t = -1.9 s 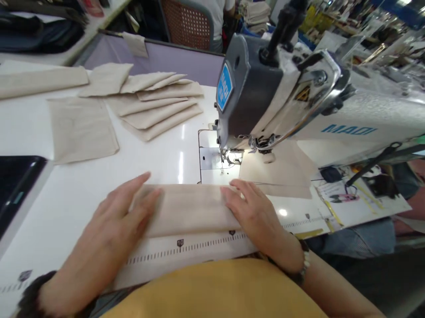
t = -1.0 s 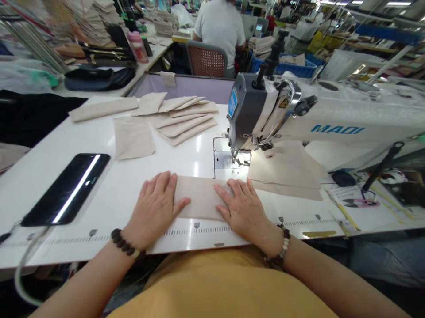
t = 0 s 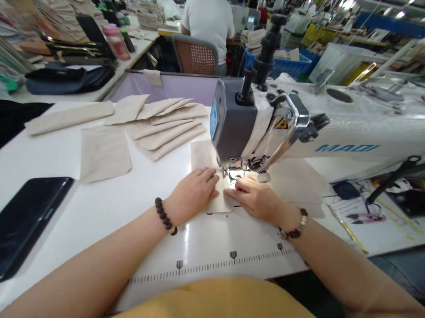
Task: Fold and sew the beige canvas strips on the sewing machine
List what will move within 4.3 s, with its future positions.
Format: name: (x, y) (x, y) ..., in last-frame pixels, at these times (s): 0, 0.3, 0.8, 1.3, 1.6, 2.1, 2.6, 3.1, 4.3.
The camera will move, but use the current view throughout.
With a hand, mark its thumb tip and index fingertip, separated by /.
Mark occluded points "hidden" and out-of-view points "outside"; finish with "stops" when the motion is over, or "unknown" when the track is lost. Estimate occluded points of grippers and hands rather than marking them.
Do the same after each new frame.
beige canvas strip: (209, 177) (211, 173) (211, 172) (210, 168) (211, 169) (209, 164) (205, 155) (185, 174) (182, 173)
left hand: (219, 190)/(219, 181) (219, 186)/(220, 177) (219, 183)/(220, 176) (218, 181)/(220, 176) (220, 202)/(222, 204) (220, 191)/(224, 194) (220, 182)/(223, 177) (225, 211)/(222, 196) (218, 187)/(228, 186)
right hand: (235, 195)/(224, 192) (237, 192)/(225, 188) (237, 190)/(225, 186) (237, 189)/(226, 185) (238, 200)/(230, 200) (238, 191)/(229, 189) (238, 189)/(229, 186) (242, 193)/(230, 192) (237, 189)/(227, 185)

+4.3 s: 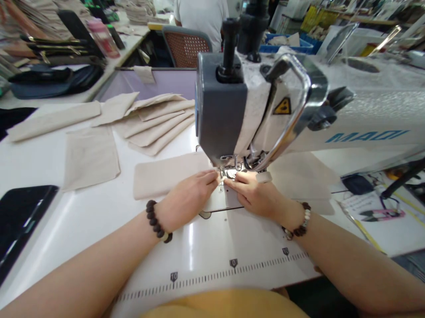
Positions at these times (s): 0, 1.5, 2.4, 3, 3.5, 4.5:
beige canvas strip: (174, 175) (173, 220) (205, 172) (204, 168) (203, 169) (200, 156)
left hand: (214, 188)/(226, 187) (141, 208)/(144, 174) (214, 196)/(216, 185) (216, 193)/(218, 180) (215, 199)/(220, 197) (217, 185)/(222, 178)
right hand: (236, 190)/(224, 185) (243, 188)/(231, 190) (238, 194)/(225, 191) (238, 192)/(225, 188) (237, 196)/(228, 196) (236, 188)/(225, 183)

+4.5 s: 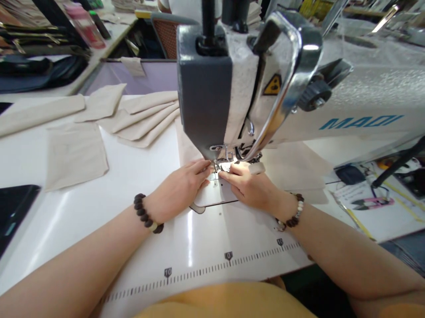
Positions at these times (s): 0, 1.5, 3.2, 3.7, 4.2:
beige canvas strip: (193, 150) (169, 185) (177, 124) stops
beige canvas strip: (296, 170) (296, 170) hidden hidden (270, 187)
left hand: (211, 180)/(216, 173) (212, 198)/(219, 197) (199, 186)/(199, 180) unknown
right hand: (230, 182)/(220, 177) (232, 193)/(224, 193) unknown

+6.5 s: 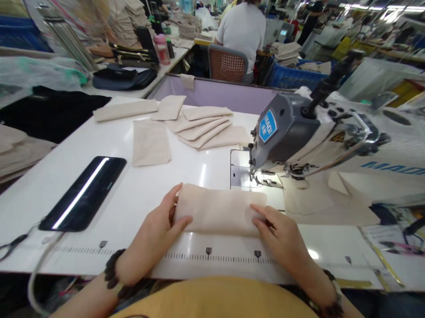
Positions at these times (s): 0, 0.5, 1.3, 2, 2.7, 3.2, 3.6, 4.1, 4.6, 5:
left hand: (186, 212)/(181, 186) (183, 214)/(190, 205) (183, 212)/(188, 205) (185, 214)/(185, 204) (186, 213)/(185, 202) (187, 213)/(185, 202) (209, 213)/(211, 202) (220, 222)/(214, 195) (203, 223)/(188, 189) (204, 217)/(203, 201)
right hand: (257, 217)/(249, 207) (254, 214)/(248, 207) (253, 213)/(246, 207) (254, 211)/(246, 206) (254, 211)/(246, 206) (252, 212)/(251, 200) (244, 213)/(230, 208) (228, 224)/(226, 202) (227, 224)/(225, 202) (232, 220)/(230, 199)

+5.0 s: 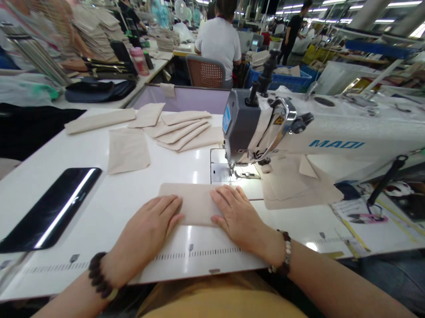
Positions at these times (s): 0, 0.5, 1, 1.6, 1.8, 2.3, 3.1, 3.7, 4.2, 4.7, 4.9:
beige canvas strip: (198, 203) (218, 177) (219, 169) stops
left hand: (183, 214)/(184, 200) (225, 183)/(223, 180) (228, 183)/(226, 176) (229, 181)/(227, 174) (229, 181)/(226, 174) (229, 179)/(227, 172) (233, 189)/(229, 195) (237, 190)/(235, 196) (236, 195)/(233, 199) (233, 194)/(230, 200) (232, 196)/(229, 201)
right hand: (212, 215)/(210, 194) (242, 193)/(230, 194) (243, 187)/(231, 183) (243, 185)/(230, 181) (242, 185)/(231, 180) (242, 185)/(231, 181) (247, 195)/(235, 195) (241, 202)/(236, 201) (242, 201)/(237, 201) (241, 199)/(237, 198) (239, 200)/(235, 197)

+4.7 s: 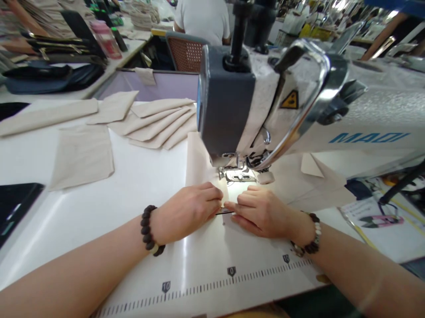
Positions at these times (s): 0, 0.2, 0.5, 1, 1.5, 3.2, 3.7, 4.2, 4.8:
beige canvas strip: (203, 171) (203, 171) (202, 170) (200, 157) (199, 155) (170, 198) stops
left hand: (223, 208)/(220, 214) (222, 210)/(219, 215) (219, 206)/(217, 216) (217, 189)/(218, 189) (217, 188)/(220, 183) (215, 212)/(218, 202) (216, 214)/(220, 203) (220, 214)/(223, 203) (223, 212)/(222, 205)
right hand: (233, 215)/(229, 210) (231, 216)/(227, 209) (229, 213)/(226, 206) (225, 197)/(222, 185) (226, 196)/(223, 185) unknown

